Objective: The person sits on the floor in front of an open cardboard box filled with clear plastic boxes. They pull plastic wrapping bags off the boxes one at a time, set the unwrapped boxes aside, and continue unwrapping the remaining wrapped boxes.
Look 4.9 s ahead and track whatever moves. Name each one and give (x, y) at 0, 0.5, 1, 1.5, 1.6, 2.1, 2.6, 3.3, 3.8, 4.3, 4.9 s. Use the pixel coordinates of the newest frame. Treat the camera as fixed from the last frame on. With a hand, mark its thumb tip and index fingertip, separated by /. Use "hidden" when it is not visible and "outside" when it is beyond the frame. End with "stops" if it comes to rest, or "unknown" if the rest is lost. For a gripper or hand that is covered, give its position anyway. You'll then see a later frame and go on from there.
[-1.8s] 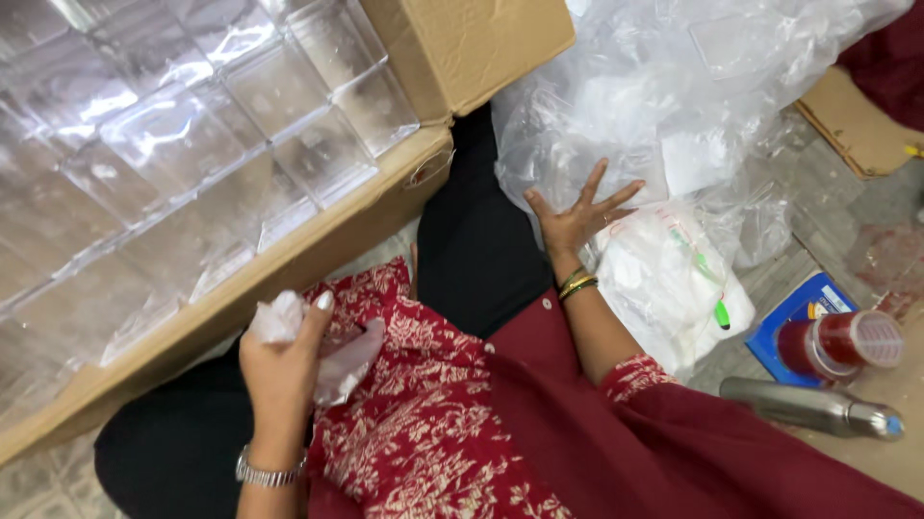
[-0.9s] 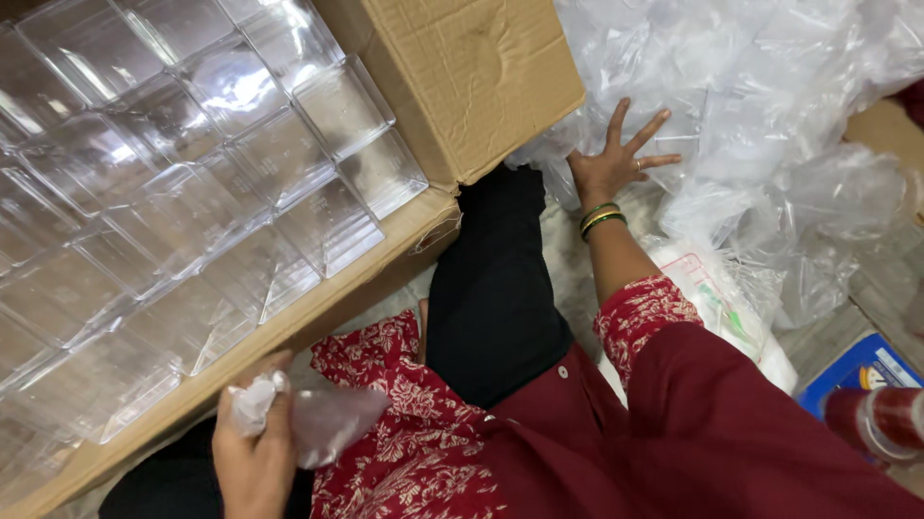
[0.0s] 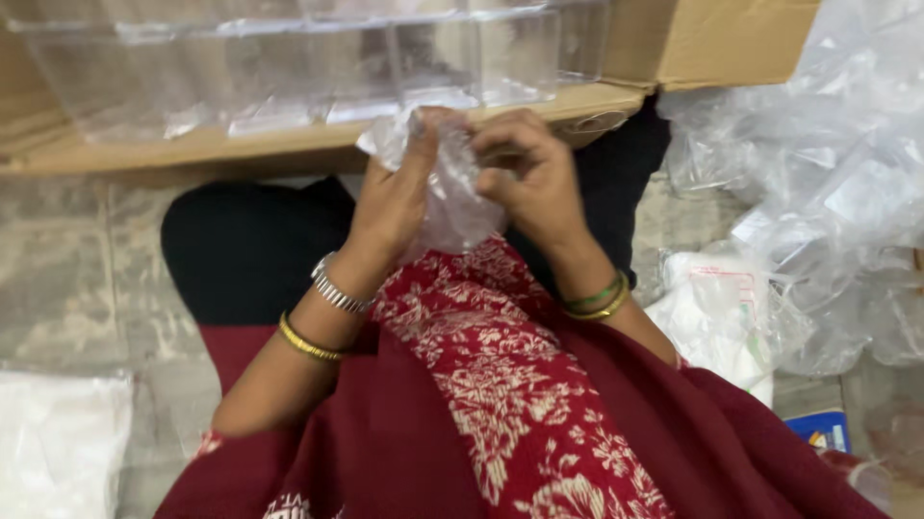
bunch of clear plastic bags: (445, 180) (383, 158) (384, 151) (357, 91) (373, 124) (395, 89) (428, 207) (464, 190) (432, 176) (460, 200) (473, 152)
clear plastic bag: hidden (414, 166) (423, 154) (428, 57) (423, 41) (491, 115) (575, 218) hidden hidden hidden hidden
clear plastic box: hidden hidden hidden hidden hidden (497, 116) (577, 229) hidden hidden hidden hidden
clear plastic bag: hidden hidden hidden hidden hidden hidden hidden hidden (465, 168) (511, 168) (510, 121)
left hand: (422, 130)/(455, 130) (383, 133)/(367, 112) (377, 105)/(358, 92) outside outside (437, 48)/(439, 65) (473, 145)/(448, 129) (446, 107)/(475, 89) (417, 126)/(405, 109) (463, 117)/(472, 127) (474, 52)/(465, 43)
right hand: (483, 178)/(491, 158) (455, 128)/(445, 93) (476, 71)/(463, 94) outside outside (520, 26)/outside (602, 191)/(591, 173) (641, 130)/(644, 128) (521, 128)/(537, 124) (625, 75)/(608, 87) (565, 47)/(549, 16)

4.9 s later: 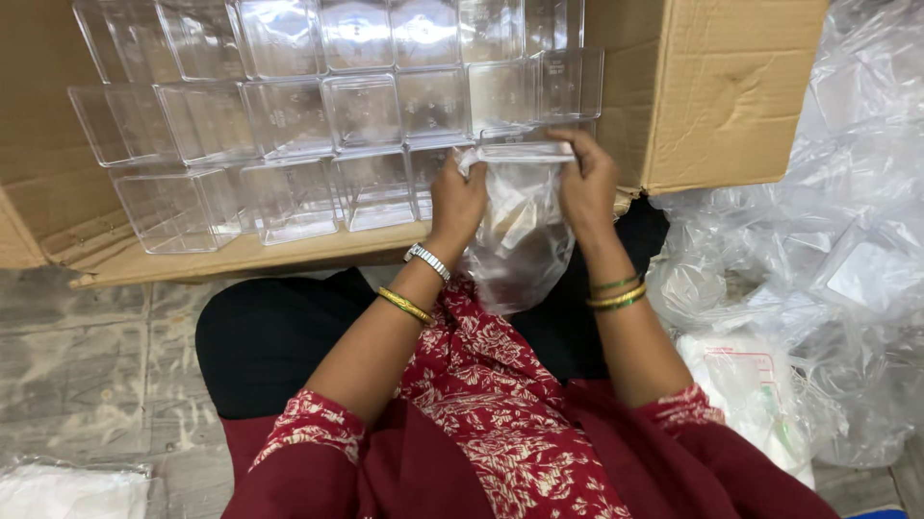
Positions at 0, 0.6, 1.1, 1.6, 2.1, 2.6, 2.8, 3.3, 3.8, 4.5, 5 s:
bunch of clear plastic bags: (484, 245) (471, 272) (497, 319) (484, 323) (422, 321) (422, 291) (414, 305) (413, 318) (385, 368) (368, 267) (395, 268)
clear plastic bag: (517, 219) (547, 298) (620, 275) (721, 267) hidden hidden hidden hidden hidden hidden hidden
clear plastic box: (513, 180) (559, 307) (619, 279) (721, 267) hidden hidden hidden hidden hidden hidden hidden
clear plastic bag: hidden hidden hidden hidden (480, 259) (492, 254) (502, 249) (517, 315) (460, 315) (453, 201) (439, 119)
left hand: (483, 161)/(475, 154) (505, 230)/(510, 225) (511, 272)/(492, 253) (470, 238)/(491, 218) (415, 244)/(455, 212) (414, 238)/(436, 247) (423, 237)/(441, 241) (423, 241)/(439, 238) (406, 253)/(418, 235) (399, 202)/(397, 193) (416, 160)/(400, 148)
right hand: (564, 156)/(547, 132) (538, 282)/(515, 245) (669, 278)/(666, 258) (742, 240)/(782, 245) (514, 248)/(502, 236) (534, 226)/(518, 252) (552, 238)/(528, 244) (583, 304)/(575, 332) (525, 230)/(509, 236) (532, 172)/(523, 170) (499, 163)/(483, 134)

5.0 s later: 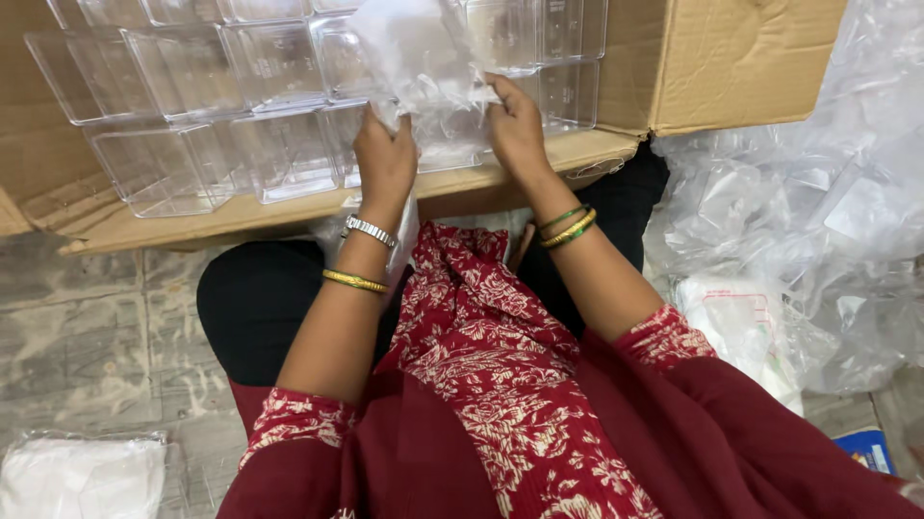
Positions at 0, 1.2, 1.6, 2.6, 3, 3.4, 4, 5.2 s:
bunch of clear plastic bags: (393, 223) (439, 316) (452, 268) (422, 239) (405, 252) (351, 244) (343, 202) (460, 257)
clear plastic bag: (426, 65) (569, 333) (761, 191) hidden hidden hidden hidden hidden
clear plastic box: (448, 133) (598, 366) (761, 191) hidden hidden hidden hidden hidden
clear plastic bag: hidden hidden hidden (441, 229) (424, 241) (391, 194) (393, 158) (667, 260)
clear plastic box: hidden hidden hidden (366, 135) (366, 135) (366, 135) (382, 139) (667, 267)
left hand: (406, 107)/(388, 95) (542, 242)/(521, 251) (456, 176)/(481, 167) (412, 193)/(398, 179) (369, 194)/(383, 193) (318, 173)/(315, 179) (334, 118)/(335, 121) (474, 223)/(469, 230)
right hand: (493, 108)/(475, 77) (575, 320)/(538, 296) (780, 194)/(807, 209) (479, 172)/(481, 161) (459, 164)/(457, 180) (465, 103)/(474, 110) (441, 113)/(429, 74) (687, 253)/(699, 256)

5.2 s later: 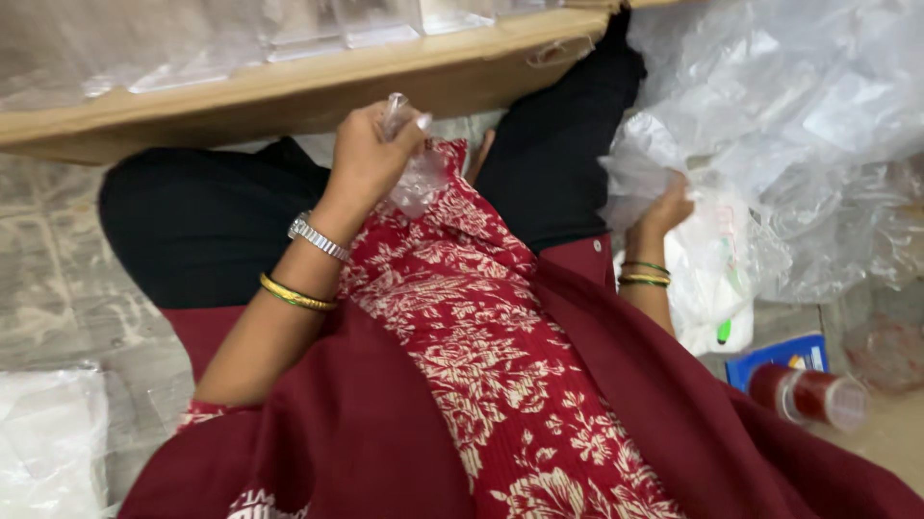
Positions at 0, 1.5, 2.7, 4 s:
bunch of clear plastic bags: (411, 166) (497, 211) (246, 180) (272, 144)
clear plastic bag: hidden (518, 121) (258, 132) (211, 46)
left hand: (425, 124)/(420, 134) (494, 230)/(480, 199) (126, 93)/(191, 106) (140, 42)/(113, 26)
right hand: (661, 163)/(673, 167) (615, 86)/(551, 74) outside/(296, 56) (226, 1)/outside

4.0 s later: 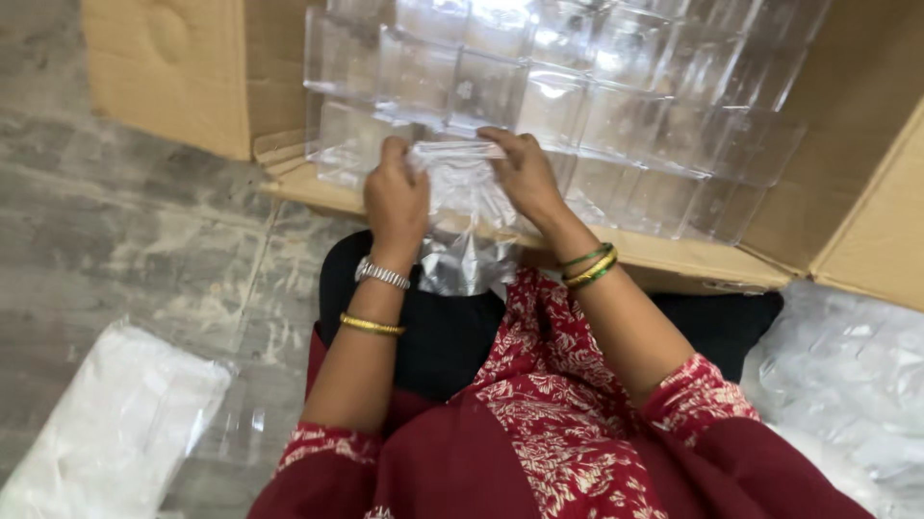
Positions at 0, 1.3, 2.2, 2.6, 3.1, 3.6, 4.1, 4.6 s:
bunch of clear plastic bags: (462, 259) (457, 230) (406, 235) (560, 280) (563, 287) (550, 344) (578, 113) (591, 282)
clear plastic bag: (459, 180) (767, 362) hidden hidden hidden hidden hidden hidden
clear plastic box: (462, 170) (768, 364) hidden hidden hidden hidden hidden hidden
clear plastic box: hidden (539, 178) (540, 182) (567, 200) (567, 200) (567, 200) (548, 194) (594, 298)
left hand: (416, 162)/(407, 148) (471, 153)/(437, 124) (564, 197)/(491, 148) (561, 219)/(583, 196) (541, 228)/(554, 241) (509, 256)/(492, 272) (510, 152)/(513, 168) (553, 230)/(561, 232)
right hand: (486, 158)/(479, 126) (814, 385)/(821, 381) (730, 321)/(755, 303) (632, 267)/(600, 250) (620, 258)/(609, 259) (676, 388)/(639, 384) (600, 188)/(591, 181) (614, 272)/(590, 259)

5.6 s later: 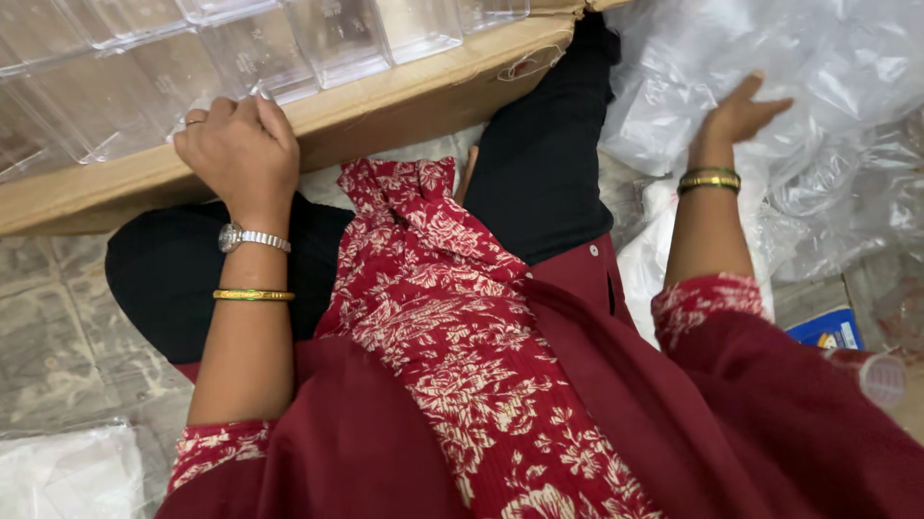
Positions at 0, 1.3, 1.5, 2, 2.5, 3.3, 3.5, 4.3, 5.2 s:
white packet of plastic bags: (679, 252) (678, 265) (678, 262) (680, 264) (679, 260) (663, 253) (661, 233) (666, 198) (655, 225)
left hand: (256, 108)/(262, 121) (269, 105)/(266, 105) (267, 104)/(265, 103) (268, 105)/(268, 110) (269, 99)/(267, 111) (272, 100)/(269, 112) (271, 102)/(264, 107) (610, 243)/(645, 203) (581, 239)/(596, 210)
right hand: (768, 68)/(799, 104) (669, 239)/(682, 241) (670, 232)/(683, 239) (692, 243)/(695, 243) (670, 235)/(691, 247) (675, 226)/(672, 236) (648, 220)/(656, 232) (657, 225)/(653, 209) (718, 241)/(746, 186)

